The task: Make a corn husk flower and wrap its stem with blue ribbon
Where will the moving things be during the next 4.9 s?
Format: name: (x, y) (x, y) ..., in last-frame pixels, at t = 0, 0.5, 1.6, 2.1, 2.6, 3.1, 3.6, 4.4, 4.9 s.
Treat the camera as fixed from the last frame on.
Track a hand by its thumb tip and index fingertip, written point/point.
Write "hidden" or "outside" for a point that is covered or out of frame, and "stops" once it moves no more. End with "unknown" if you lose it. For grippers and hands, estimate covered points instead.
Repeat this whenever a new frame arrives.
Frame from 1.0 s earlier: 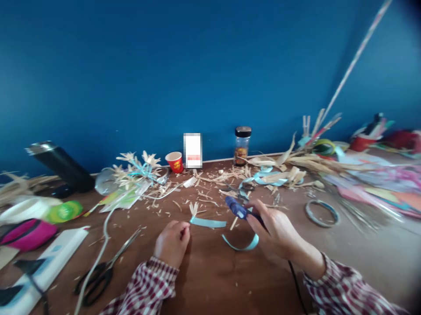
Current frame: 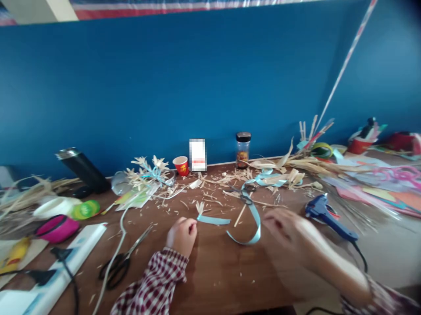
small corn husk flower: (200, 209) (198, 209) (202, 203) (194, 203) (197, 205) (197, 206) stops
short light blue ribbon strip: (214, 220) (204, 220) (207, 213) (204, 210) (204, 214) stops
left hand: (192, 224)/(196, 225) (192, 223)/(195, 224) (205, 208)/(204, 212) (200, 207)/(197, 211) (202, 209)/(198, 212) (204, 211)/(201, 214) (203, 211)/(201, 211) (202, 212)/(198, 214) (204, 213)/(199, 215)
right hand: (271, 222)/(270, 221) (203, 210)/(206, 209) (206, 203)/(205, 202) (210, 204)/(210, 213) (209, 215)/(205, 213) (211, 214)/(207, 216) stops

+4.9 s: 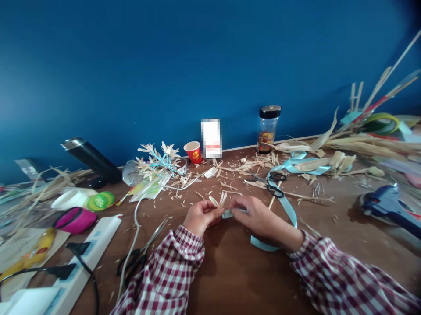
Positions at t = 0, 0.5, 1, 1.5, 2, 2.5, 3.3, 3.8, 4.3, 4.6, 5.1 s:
short light blue ribbon strip: (228, 214) (229, 208) (230, 206) (228, 209) (232, 207) (234, 207) (235, 207) (235, 202) (230, 206) stops
left hand: (226, 208)/(220, 210) (222, 204)/(217, 204) (223, 205)/(218, 205) (224, 206)/(219, 206) (224, 206)/(219, 206) (225, 206)/(217, 204) (227, 206)/(215, 199) (228, 204)/(225, 202) (225, 207)/(224, 207) stops
right hand: (236, 211)/(231, 214) (225, 218)/(228, 213) (227, 208)/(226, 212) (230, 206)/(228, 209) (229, 208)/(228, 212) (230, 212)/(230, 212) (229, 213)/(233, 208) (232, 208)/(236, 202) (230, 201)/(225, 206) (229, 202)/(223, 205) (231, 203)/(225, 203)

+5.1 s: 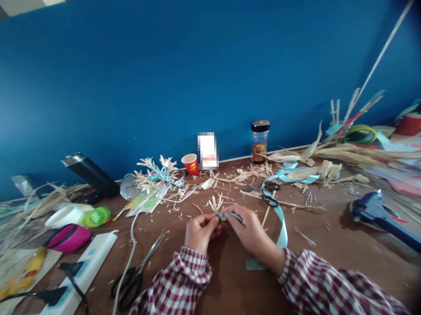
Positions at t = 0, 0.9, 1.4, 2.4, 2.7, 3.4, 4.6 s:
right hand: (228, 214)/(221, 214) (223, 220)/(227, 215) (221, 218)/(228, 212) (226, 221)/(226, 225) (227, 221)/(226, 226) (226, 220)/(223, 224) (227, 217)/(225, 220)

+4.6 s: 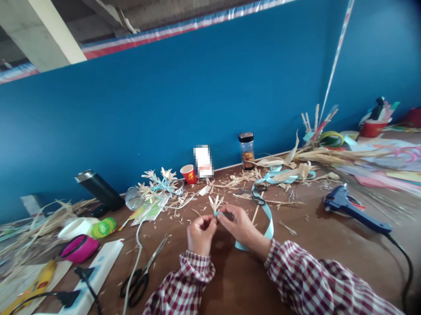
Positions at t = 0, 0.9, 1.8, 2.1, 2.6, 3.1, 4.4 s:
blue hot glue gun: (342, 202) (342, 202) (342, 202) (342, 202) (342, 202) (340, 199) (286, 188)
right hand: (220, 214)/(218, 217) (219, 217)/(218, 222) (224, 214)/(222, 214) (217, 217)/(216, 220) (227, 208)/(224, 209) (338, 202)/(336, 199) (284, 194)/(282, 203)

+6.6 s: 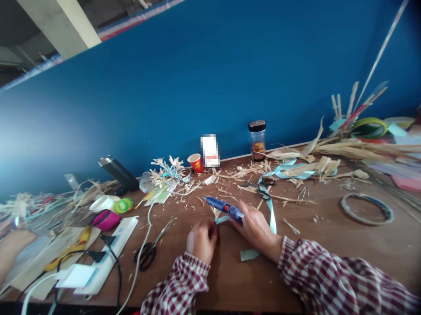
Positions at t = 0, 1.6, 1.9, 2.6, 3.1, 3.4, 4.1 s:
blue hot glue gun: (228, 209) (241, 194) (244, 191) (239, 193) (241, 190) (239, 192) (221, 211)
small corn husk flower: (216, 214) (210, 209) (212, 208) (218, 207) (221, 205) (219, 203) (197, 215)
short light blue ribbon strip: (223, 220) (226, 222) (229, 220) (225, 216) (227, 213) (226, 213) (213, 228)
left hand: (213, 227)/(216, 225) (212, 216)/(211, 220) unknown
right hand: (233, 217)/(235, 212) (237, 207)/(240, 198) (234, 208)/(240, 203) (233, 215)/(237, 207) (233, 211)/(237, 207) (232, 213)/(236, 208) (229, 220)/(231, 216)

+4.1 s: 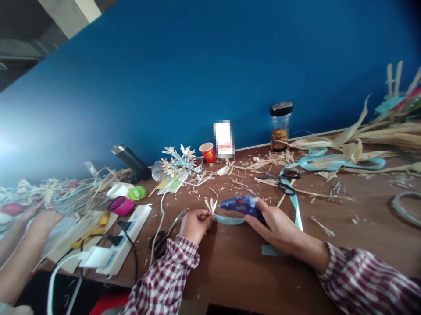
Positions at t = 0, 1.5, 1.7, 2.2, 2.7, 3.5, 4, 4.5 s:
blue hot glue gun: (243, 206) (248, 217) (247, 221) (224, 226) (219, 220) stops
small corn husk flower: (211, 207) (210, 209) (205, 211) (203, 213) stops
short light blue ribbon strip: (228, 220) (225, 227) (223, 227) (217, 229) (216, 230) (220, 235) (220, 234) (217, 229)
left hand: (215, 216)/(212, 215) (209, 226)/(209, 230) (207, 228)/(208, 232) (202, 230)/(204, 233) (202, 232)/(202, 234) (200, 231)/(203, 230) (200, 230)/(203, 230) (197, 231)/(202, 225)
right hand: (249, 215)/(251, 211) (252, 234)/(252, 229) (252, 240)/(251, 230) (228, 239)/(229, 227) (225, 232)/(230, 225) (219, 232)/(226, 220) (222, 233)/(228, 225) (223, 231)/(228, 218)

